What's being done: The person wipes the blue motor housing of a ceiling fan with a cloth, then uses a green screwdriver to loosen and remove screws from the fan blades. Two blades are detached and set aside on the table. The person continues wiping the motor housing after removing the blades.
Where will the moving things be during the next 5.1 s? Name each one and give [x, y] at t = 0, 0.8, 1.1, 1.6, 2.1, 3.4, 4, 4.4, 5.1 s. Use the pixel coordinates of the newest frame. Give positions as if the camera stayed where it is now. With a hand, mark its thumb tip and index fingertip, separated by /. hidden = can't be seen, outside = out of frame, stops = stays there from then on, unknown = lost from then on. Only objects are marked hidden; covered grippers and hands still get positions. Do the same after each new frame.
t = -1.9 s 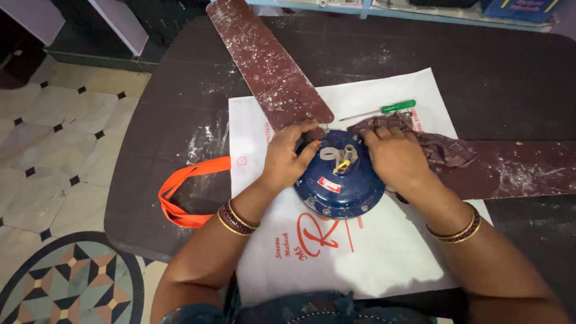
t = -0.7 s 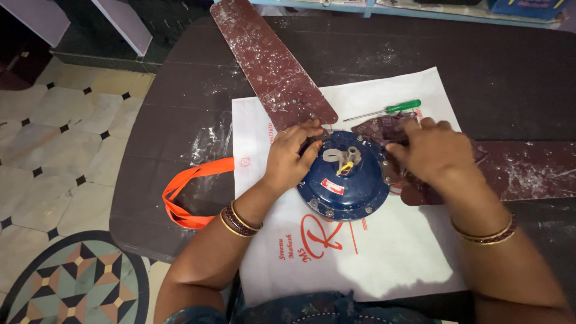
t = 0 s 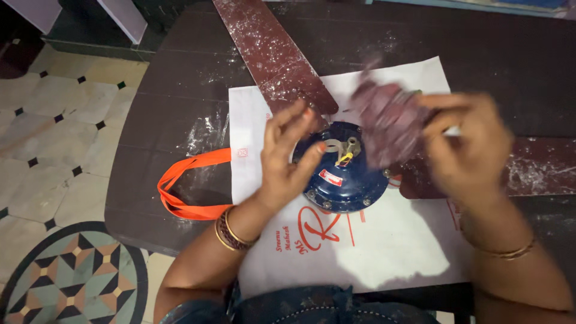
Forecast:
ceiling fan with blue motor and brown blades: [341, 167] [349, 165] [350, 167] [350, 169] [352, 168] [349, 169] [346, 167] [353, 169] [353, 168]
maroon patterned cloth: [389, 119] [389, 133] [381, 159] [383, 155] [386, 141] [392, 155] [377, 156] [393, 144] [369, 171]
left hand: [320, 146]/[307, 118] [353, 164]/[349, 125] [344, 167]/[347, 132] [343, 171]/[349, 140] [345, 167]/[346, 144] [338, 166]/[342, 137] [338, 160]/[337, 134] [340, 161]/[332, 130] [338, 161]/[332, 130]
right hand: [430, 121]/[435, 129] [395, 143]/[401, 122] [374, 186]/[367, 171] [380, 178]/[375, 170] [385, 160]/[381, 150] [376, 193]/[370, 176] [368, 199]/[353, 189] [393, 177]/[377, 160] [363, 213]/[347, 207]

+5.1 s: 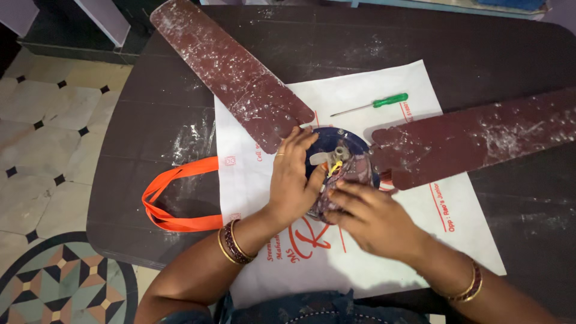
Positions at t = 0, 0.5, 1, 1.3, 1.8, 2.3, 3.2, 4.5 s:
maroon patterned cloth: [351, 176] [357, 167] [359, 162] [380, 132] [376, 129] [381, 143] [378, 161] [346, 129]
left hand: [321, 166]/[313, 135] [328, 180]/[322, 130] [339, 180]/[326, 136] [336, 174]/[327, 140] [337, 177]/[326, 143] [340, 183]/[327, 141] [323, 164]/[322, 145] [363, 218]/[362, 180]
right hand: [347, 217]/[331, 212] [356, 215]/[342, 208] [355, 208]/[343, 204] [377, 176]/[363, 158] [383, 170]/[371, 153] [383, 180]/[378, 174] [369, 199]/[363, 194] [357, 147]/[341, 133]

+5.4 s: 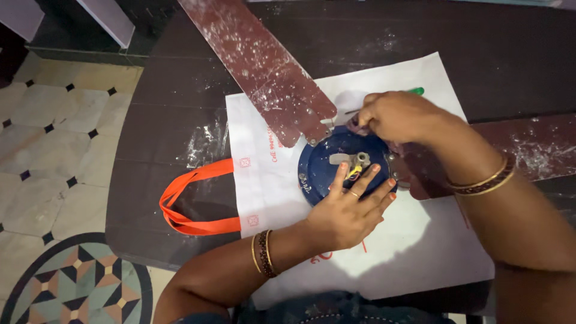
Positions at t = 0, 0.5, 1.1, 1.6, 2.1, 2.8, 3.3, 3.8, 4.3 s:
maroon patterned cloth: [362, 126] [363, 133] [407, 175] [319, 126] [371, 125] [435, 130] [436, 126] [441, 123] [431, 122]
left hand: [379, 220]/[390, 196] [379, 223]/[393, 195] [384, 220]/[395, 194] [380, 225]/[398, 201] [382, 213]/[398, 197] [384, 208]/[394, 190] [377, 211]/[391, 193] [375, 214]/[391, 194] [375, 215]/[390, 195]
right hand: [376, 123]/[363, 126] [373, 130]/[362, 132] [390, 175]/[384, 170] [336, 132]/[327, 130] [385, 141]/[373, 132] [450, 150]/[444, 138] [397, 166]/[384, 143] [403, 156]/[397, 138] [388, 153]/[386, 123]

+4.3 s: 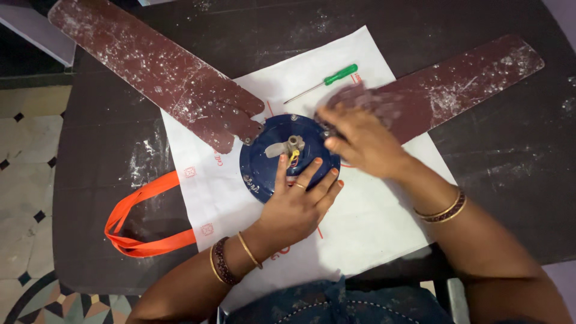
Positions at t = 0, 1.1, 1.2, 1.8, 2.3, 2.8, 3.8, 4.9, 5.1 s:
ceiling fan with blue motor and brown blades: [289, 159] [288, 157] [289, 157] [290, 157] [299, 159] [303, 157] [310, 152] stops
maroon patterned cloth: [364, 104] [376, 169] [365, 165] [360, 204] [343, 163] [369, 134] [344, 123] [356, 202] [346, 141]
left hand: [326, 205]/[337, 183] [324, 200]/[336, 178] [324, 201]/[336, 179] [323, 211]/[329, 200] [285, 203]/[276, 124] [286, 218]/[275, 133] [302, 206]/[284, 127] [305, 205]/[283, 126] [306, 203]/[282, 125]
right hand: [329, 142]/[324, 113] [367, 148]/[354, 140] [362, 136]/[347, 128] [353, 197]/[335, 184] [345, 179]/[343, 166] [372, 131]/[363, 110] [348, 153]/[346, 137] [361, 187]/[350, 164] [363, 157]/[358, 138]

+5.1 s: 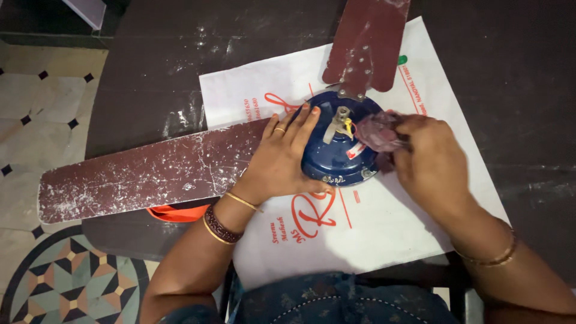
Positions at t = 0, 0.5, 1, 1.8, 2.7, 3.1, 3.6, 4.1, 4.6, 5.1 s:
maroon patterned cloth: [379, 134] [332, 158] [372, 121] [354, 149] [373, 119] [376, 131] [375, 127] [333, 168] [290, 134] [314, 172]
left hand: [327, 193]/[313, 109] [325, 188]/[312, 108] [326, 195]/[309, 109] [324, 195]/[310, 109] [330, 195]/[310, 117] [329, 194]/[313, 119] [330, 195]/[313, 119] [333, 209]/[314, 167] [281, 124]/[282, 96] [320, 172]/[317, 159]
right hand: [395, 152]/[392, 132] [320, 201]/[322, 174] [379, 150]/[372, 134] [346, 189]/[338, 170] [379, 152]/[376, 138] [375, 162]/[380, 162] [376, 161]/[377, 152] [349, 191]/[351, 177] [336, 188]/[331, 179] [336, 191]/[335, 182]

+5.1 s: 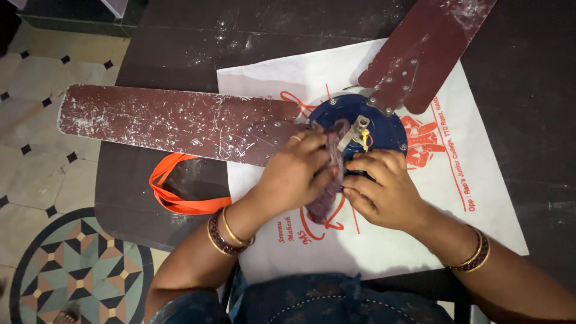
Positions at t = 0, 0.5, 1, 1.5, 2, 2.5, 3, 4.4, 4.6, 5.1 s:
ceiling fan with blue motor and brown blades: [357, 141] [358, 142] [361, 138] [356, 132] [360, 139] [343, 136] [337, 148] stops
maroon patterned cloth: [326, 171] [312, 146] [303, 221] [312, 148] [306, 183] [265, 173] stops
green-handled screwdriver: [350, 87] [350, 87] [350, 87] [350, 87] [385, 76] [455, 38] hidden [418, 133] [430, 131] [408, 127]
left hand: [331, 172]/[329, 159] [310, 144]/[305, 133] [319, 198]/[310, 186] [301, 162]/[311, 131] [326, 170]/[307, 136] [344, 163]/[321, 108] [362, 157]/[350, 106] [351, 145]/[364, 117] [349, 145]/[363, 117] [345, 142]/[358, 115]
right hand: [347, 191]/[346, 182] [346, 196]/[344, 188] [343, 203]/[340, 187] [354, 183]/[347, 172] [407, 81]/[403, 67] [471, 53]/[488, 33] unknown

